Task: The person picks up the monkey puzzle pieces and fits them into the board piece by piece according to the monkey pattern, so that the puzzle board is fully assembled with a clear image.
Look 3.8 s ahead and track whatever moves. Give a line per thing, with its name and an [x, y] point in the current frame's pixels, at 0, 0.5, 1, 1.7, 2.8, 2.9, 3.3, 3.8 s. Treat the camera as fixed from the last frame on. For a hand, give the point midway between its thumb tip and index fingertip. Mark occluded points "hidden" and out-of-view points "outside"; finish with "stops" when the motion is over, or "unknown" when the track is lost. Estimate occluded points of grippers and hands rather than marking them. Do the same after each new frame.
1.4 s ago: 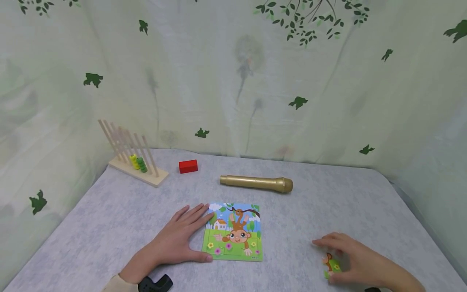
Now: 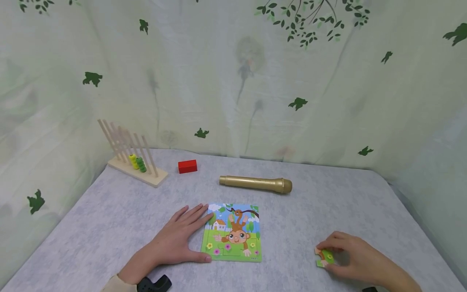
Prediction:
green monkey puzzle piece: [325, 257] [319, 254] [313, 255] [287, 241] [252, 246] stops
right hand: [312, 258] [307, 254] [301, 255] [277, 242] [244, 245] [243, 246] [240, 248] [239, 248]

